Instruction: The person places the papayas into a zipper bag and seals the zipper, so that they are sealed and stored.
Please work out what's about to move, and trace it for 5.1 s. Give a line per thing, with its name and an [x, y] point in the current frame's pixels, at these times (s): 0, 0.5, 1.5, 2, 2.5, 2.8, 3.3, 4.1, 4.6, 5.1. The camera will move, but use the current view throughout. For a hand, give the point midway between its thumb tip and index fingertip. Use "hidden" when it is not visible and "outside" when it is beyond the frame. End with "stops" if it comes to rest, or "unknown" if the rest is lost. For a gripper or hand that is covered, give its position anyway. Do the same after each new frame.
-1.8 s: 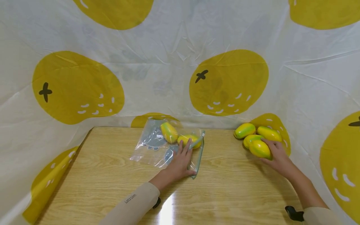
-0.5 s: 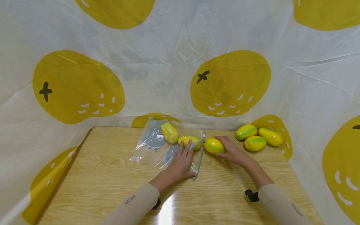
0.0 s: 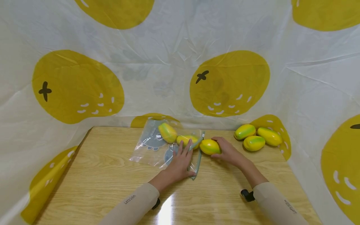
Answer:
yellow-green papaya: [168, 133] [163, 132] [156, 132] [154, 131] stops
yellow-green papaya: [188, 141] [185, 138] [179, 135] [177, 133] stops
yellow-green papaya: [210, 147] [204, 148] [198, 147] [194, 146] [194, 145] stops
right hand: [216, 147] [210, 148] [210, 149] [208, 149] [206, 148] [205, 148] [205, 148] [210, 148] [232, 144] [253, 140]

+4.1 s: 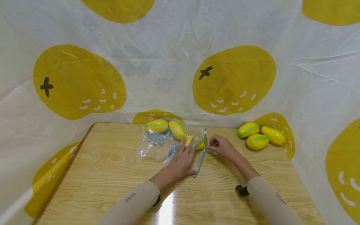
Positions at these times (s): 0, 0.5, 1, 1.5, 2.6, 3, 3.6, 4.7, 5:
yellow-green papaya: [194, 142] [194, 142] [194, 142] [194, 142] [194, 142] [194, 142] [194, 142] [178, 146] [173, 148]
yellow-green papaya: [258, 142] [258, 142] [256, 141] [256, 142] [246, 148] [232, 147] [216, 145] [205, 147] [200, 147]
right hand: [213, 147] [235, 142] [257, 139] [261, 142] [251, 148] [237, 147] [221, 146] [214, 146] [211, 146]

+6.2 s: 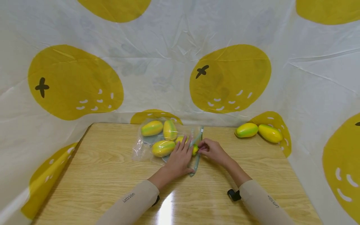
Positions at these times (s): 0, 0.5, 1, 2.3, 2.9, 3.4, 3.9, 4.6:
yellow-green papaya: [246, 130] [246, 130] [246, 130] [245, 131] [242, 133] [239, 136] [228, 141] [211, 144]
right hand: [202, 150] [213, 148] [233, 140] [252, 130] [249, 134] [245, 137] [234, 141] [217, 144]

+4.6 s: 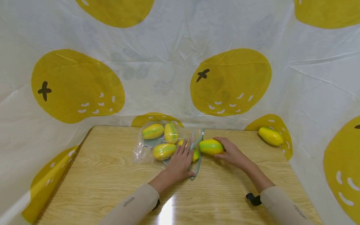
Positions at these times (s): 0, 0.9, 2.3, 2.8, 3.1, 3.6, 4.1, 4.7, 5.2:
yellow-green papaya: [165, 152] [160, 151] [149, 148] [147, 148] stops
yellow-green papaya: [188, 151] [181, 148] [169, 153] [167, 154] stops
yellow-green papaya: [212, 147] [203, 150] [192, 155] [190, 156] stops
right hand: [218, 147] [209, 150] [204, 154] [201, 158] [200, 159] [208, 158] [230, 151] [262, 133] [271, 132]

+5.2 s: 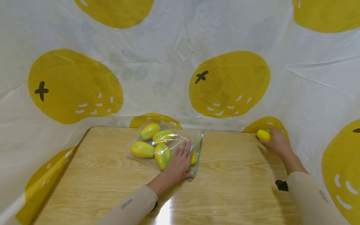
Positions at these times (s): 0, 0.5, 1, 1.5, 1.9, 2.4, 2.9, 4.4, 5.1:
yellow-green papaya: [267, 136] [264, 141] [264, 142] [251, 146] [241, 147] [227, 151] [212, 154] [203, 147] [196, 144]
right hand: [269, 135] [269, 140] [272, 144] [257, 148] [248, 149] [234, 153] [219, 155] [211, 148] [206, 146]

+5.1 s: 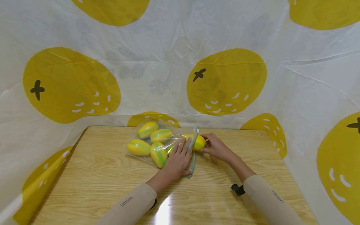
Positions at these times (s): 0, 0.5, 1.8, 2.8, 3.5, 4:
yellow-green papaya: [194, 142] [191, 141] [184, 138] [180, 138] stops
right hand: [204, 144] [204, 143] [199, 140] [201, 137] [199, 133] [199, 134]

